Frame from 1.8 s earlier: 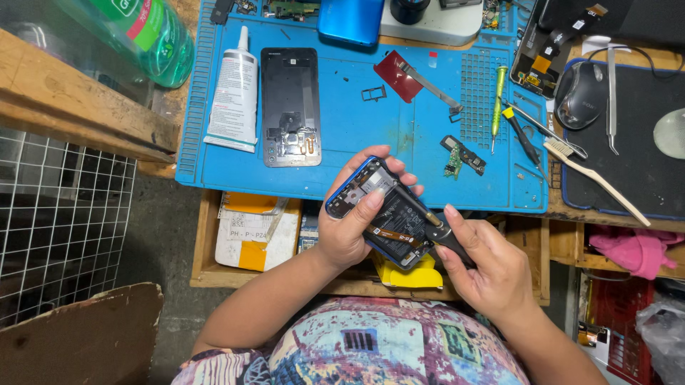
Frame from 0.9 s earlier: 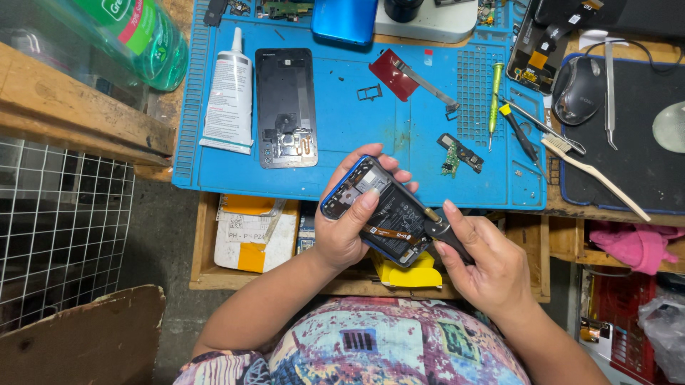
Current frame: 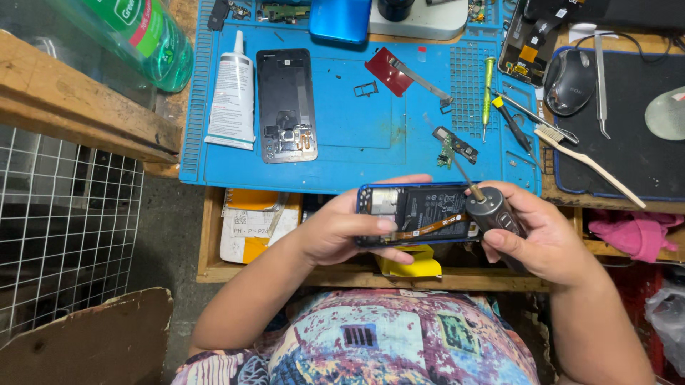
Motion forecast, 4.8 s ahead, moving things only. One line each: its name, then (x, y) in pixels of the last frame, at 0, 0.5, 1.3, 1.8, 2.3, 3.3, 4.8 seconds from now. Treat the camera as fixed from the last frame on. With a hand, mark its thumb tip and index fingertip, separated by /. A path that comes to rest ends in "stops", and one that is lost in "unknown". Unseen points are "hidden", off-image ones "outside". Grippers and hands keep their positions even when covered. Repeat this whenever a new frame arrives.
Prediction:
opened blue phone with exposed battery: (417, 214) (408, 176) (410, 179) stops
black rotary tool with metal bit: (489, 210) (444, 241) (431, 248) (431, 247) (432, 247) (432, 247) (439, 243)
left hand: (392, 224)/(423, 181) (383, 213)/(395, 150) (389, 205)/(399, 155) stops
right hand: (488, 234)/(471, 192) (449, 262)/(449, 213) (431, 264)/(429, 223) (431, 264)/(429, 223) (432, 264)/(430, 224) (432, 262)/(432, 220) (436, 259)/(439, 218)

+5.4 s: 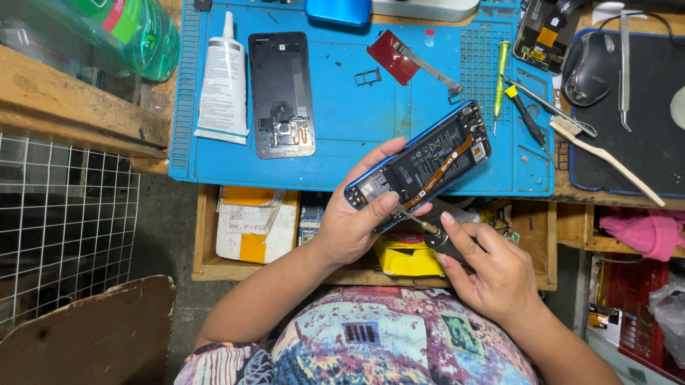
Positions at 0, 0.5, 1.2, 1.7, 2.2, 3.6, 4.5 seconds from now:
opened blue phone with exposed battery: (420, 166) (419, 165) (417, 161) (415, 159) stops

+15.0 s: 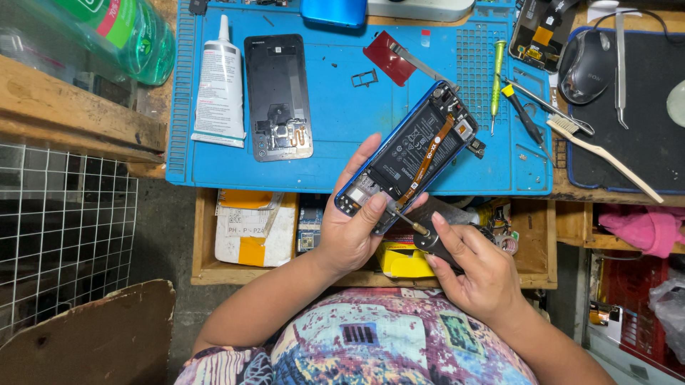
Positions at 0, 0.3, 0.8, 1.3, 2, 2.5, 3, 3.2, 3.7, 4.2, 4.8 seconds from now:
opened blue phone with exposed battery: (407, 157) (408, 158) (408, 159) (409, 159) (407, 160) (411, 166) (411, 169) stops
black rotary tool with metal bit: (431, 240) (431, 238) (431, 238) (432, 238) (442, 246) (464, 230) (456, 232) (458, 231) (456, 229) (464, 226) (468, 224)
left hand: (384, 196)/(376, 136) (383, 196)/(378, 138) (383, 196)/(378, 138) (383, 197)/(379, 138) (385, 202)/(378, 137) (376, 197)/(385, 141) (365, 188)/(388, 146) (365, 188)/(388, 146) (370, 190)/(391, 146) stops
right hand: (430, 257)/(435, 216) (429, 257)/(434, 214) (428, 257)/(434, 214) (430, 256)/(437, 214) (438, 260)/(449, 216) (461, 246)/(468, 208) (453, 247)/(459, 213) (454, 246)/(462, 211) (453, 245)/(461, 209) (460, 241)/(471, 206) (465, 240)/(475, 204)

